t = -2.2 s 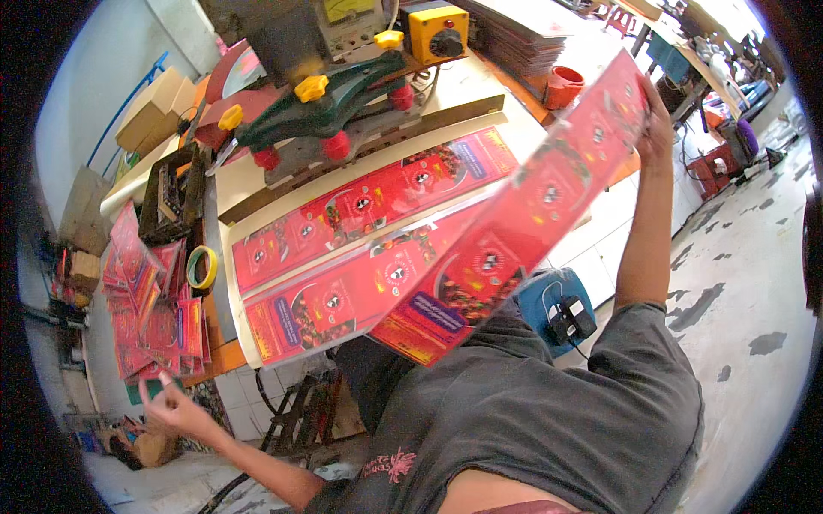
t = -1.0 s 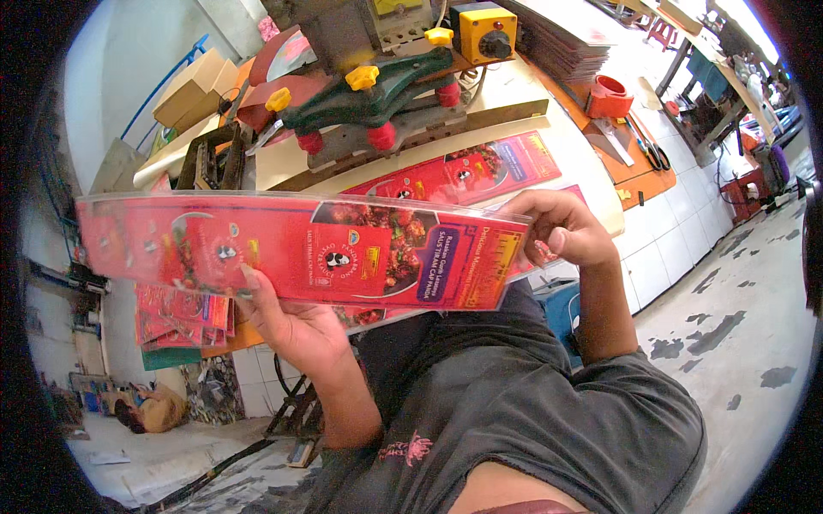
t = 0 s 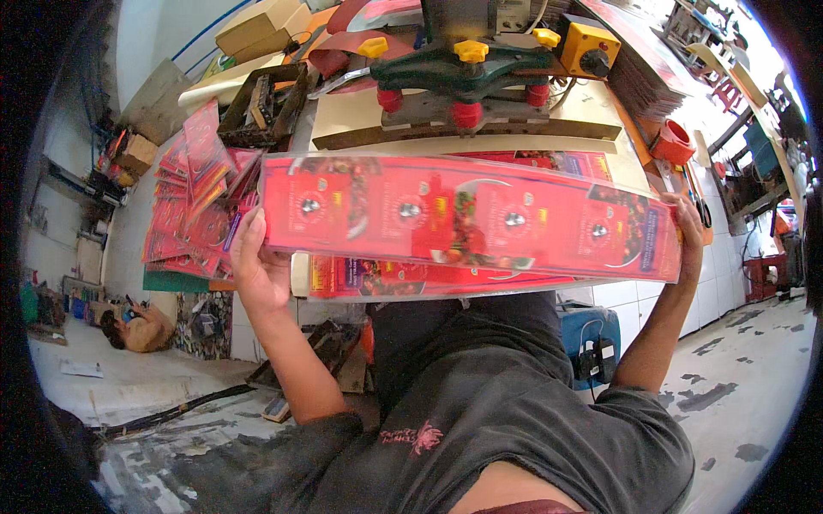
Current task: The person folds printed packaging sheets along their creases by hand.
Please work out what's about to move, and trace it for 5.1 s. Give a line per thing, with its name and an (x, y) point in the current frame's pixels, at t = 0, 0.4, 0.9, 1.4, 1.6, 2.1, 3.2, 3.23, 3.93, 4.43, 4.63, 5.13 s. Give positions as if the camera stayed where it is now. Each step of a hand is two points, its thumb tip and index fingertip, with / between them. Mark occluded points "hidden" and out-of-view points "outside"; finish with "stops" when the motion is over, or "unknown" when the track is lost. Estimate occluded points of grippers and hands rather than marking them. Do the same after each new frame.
red printed packaging sheet in clear sleeve: (469, 221) (484, 228) (497, 258) (512, 282) (506, 260) (496, 230) (479, 158) (479, 158) (469, 161) (459, 162) (458, 159) (470, 158)
left hand: (248, 220)/(256, 205) (272, 198)/(284, 182) (301, 226)/(310, 217) (294, 260)/(298, 265) (281, 240)/(284, 244) (267, 224)/(284, 225) (325, 162)/(323, 154) (326, 162)/(324, 155) (322, 166)/(316, 161) (330, 165)/(325, 162) (331, 165)/(328, 162) (324, 165)/(319, 160)
right hand: (683, 202)/(664, 196) (690, 195)/(677, 191) (683, 208)/(671, 209) (671, 213)/(658, 220) (667, 190)/(649, 198) (664, 184)/(650, 188) (610, 161)/(600, 150) stops

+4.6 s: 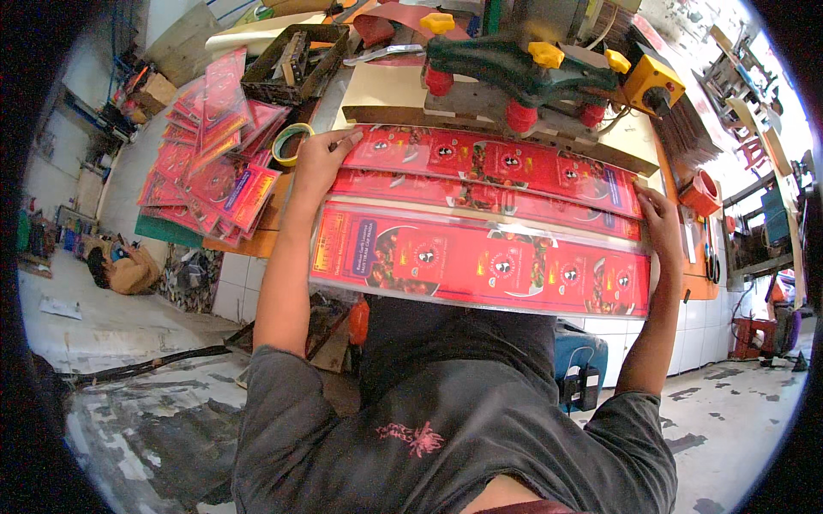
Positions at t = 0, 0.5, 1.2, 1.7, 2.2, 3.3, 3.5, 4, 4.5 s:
red printed packaging sheet in clear sleeve: (494, 159) (507, 161) (508, 164) (511, 164) (497, 162) (509, 164) stops
left hand: (358, 136)/(355, 132) (351, 134)/(345, 128) (349, 134)/(343, 128) (349, 133)/(344, 128) (360, 134)/(354, 131) (350, 148)/(348, 138) stops

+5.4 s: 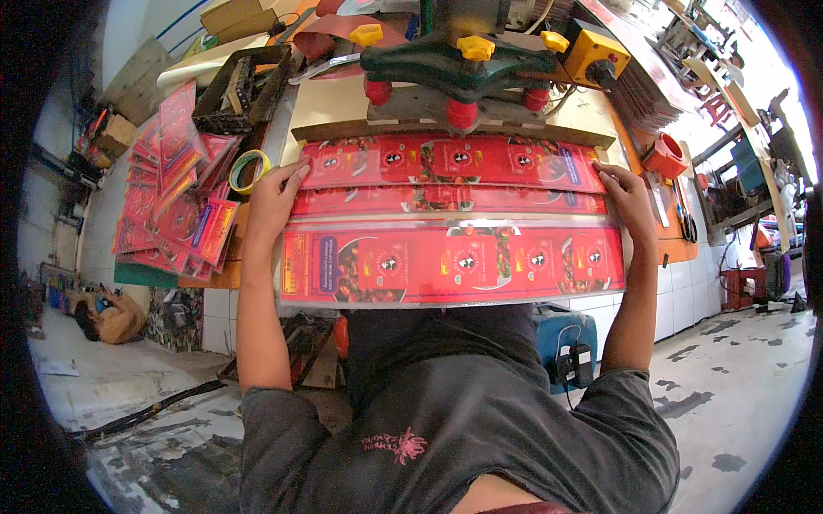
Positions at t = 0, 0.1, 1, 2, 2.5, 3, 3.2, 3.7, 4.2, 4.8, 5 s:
red printed packaging sheet in clear sleeve: (453, 161) (453, 160) (457, 159) (458, 223) (461, 309) (465, 314) (467, 316) (454, 314) (536, 282) (595, 296) (541, 232)
thin clear plastic edge strip: hidden hidden hidden hidden hidden (481, 227) (481, 227) (392, 238) (229, 274) hidden hidden
left hand: (304, 170)/(304, 159) (305, 168)/(304, 157) (307, 160)/(300, 151) (233, 257)/(210, 229) (321, 281)/(312, 255) (472, 241)/(479, 218) (470, 241)/(478, 221) (375, 224)/(367, 216) (145, 282)/(141, 282) (117, 318)/(115, 320) (126, 319)/(127, 317)
right hand: (603, 175)/(597, 167) (603, 174)/(597, 165) (601, 172)/(599, 156) (648, 209)/(632, 207) (569, 273)/(544, 269) (526, 293)/(509, 290) (524, 295)/(515, 300) (538, 306)/(526, 312) (719, 236)/(717, 216) (720, 242)/(715, 227) (708, 227)/(701, 214)

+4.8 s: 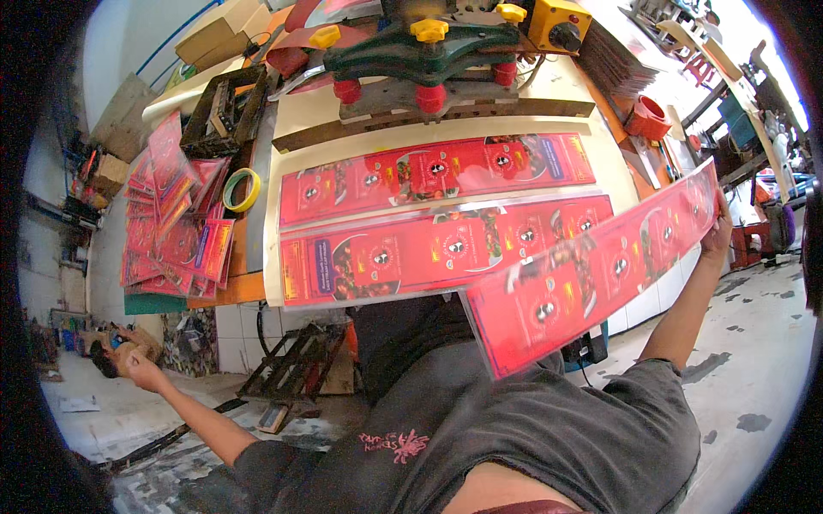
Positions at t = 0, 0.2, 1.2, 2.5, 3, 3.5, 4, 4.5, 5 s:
red printed packaging sheet in clear sleeve: (598, 270) (534, 212) (459, 175) (447, 166) (452, 169) (463, 168) (451, 154) (400, 218) (236, 231)
red printed packaging sheet in clear sleeve: (436, 172) (436, 172) hidden (446, 170) (450, 173) (460, 172) (449, 158) hidden hidden
left hand: (131, 349)/(130, 351) (141, 348)/(141, 347) (296, 210)/(276, 199) (272, 204)/(265, 198) (269, 220)/(258, 206) (265, 221)/(258, 209) (265, 206)/(260, 199) (185, 282)/(205, 239) (290, 280)/(239, 255)
right hand: (716, 198)/(709, 184) (701, 184)/(692, 172) (602, 157)/(610, 163) (616, 161)/(615, 151) (617, 171)/(617, 153) (613, 174)/(615, 154) (622, 167)/(624, 149) (644, 192)/(634, 175) (456, 289)/(450, 262)

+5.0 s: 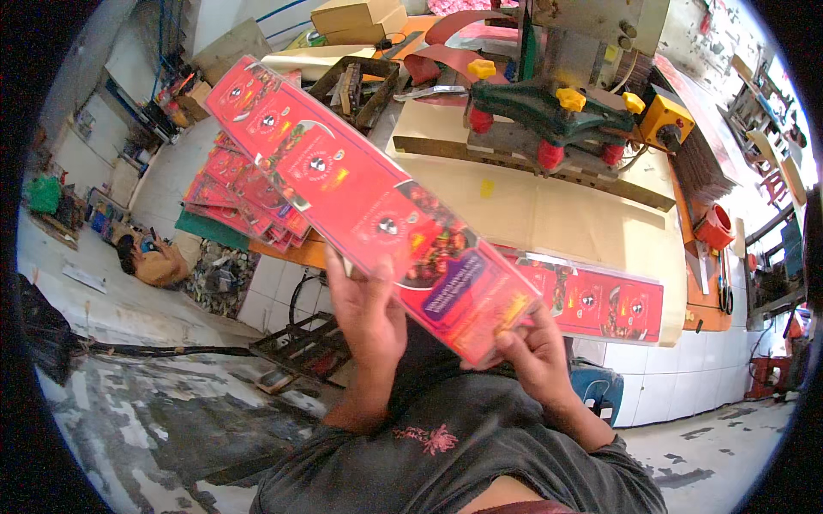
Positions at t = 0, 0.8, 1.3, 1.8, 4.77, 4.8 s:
red printed packaging sheet in clear sleeve: (360, 199) (260, 123) (262, 122) (292, 111) stops
left hand: (391, 261)/(341, 221) (242, 122)/(244, 117) (251, 126)/(250, 129) (260, 131)/(256, 125) (305, 473)/(274, 482) (265, 422)/(242, 421)
right hand: (523, 323)/(524, 299) (501, 364)/(492, 363) (499, 369)/(489, 369) (536, 346)/(524, 344) (695, 286)/(691, 282) (693, 285)/(689, 281)

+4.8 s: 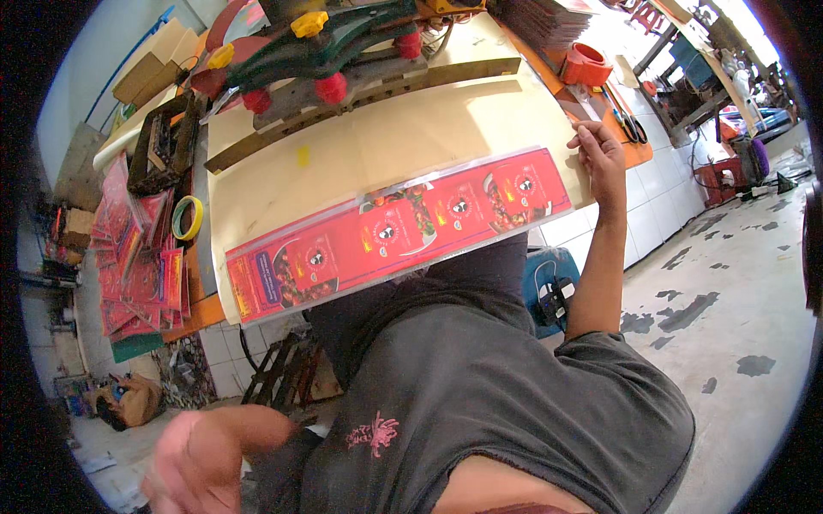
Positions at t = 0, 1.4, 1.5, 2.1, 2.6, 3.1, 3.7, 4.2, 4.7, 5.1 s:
red printed packaging sheet in clear sleeve: (396, 231) (396, 230) (396, 229) (398, 227) (403, 219) (394, 213) (382, 200) (366, 156) stops
left hand: (220, 493)/(201, 501) (257, 292)/(231, 274) (264, 291)/(232, 271) (270, 284)/(240, 264) (227, 289)/(204, 280) (184, 283)/(192, 276) (207, 252)/(190, 221) (223, 203)/(216, 191) stops
right hand: (585, 131)/(578, 129) (553, 144)/(559, 158) (553, 143)/(558, 157) (556, 154)/(555, 155) (593, 147)/(579, 124) (598, 137)/(584, 116) (575, 141)/(566, 123) (518, 104)/(518, 97) (508, 99)/(507, 93) (506, 99)/(506, 92)

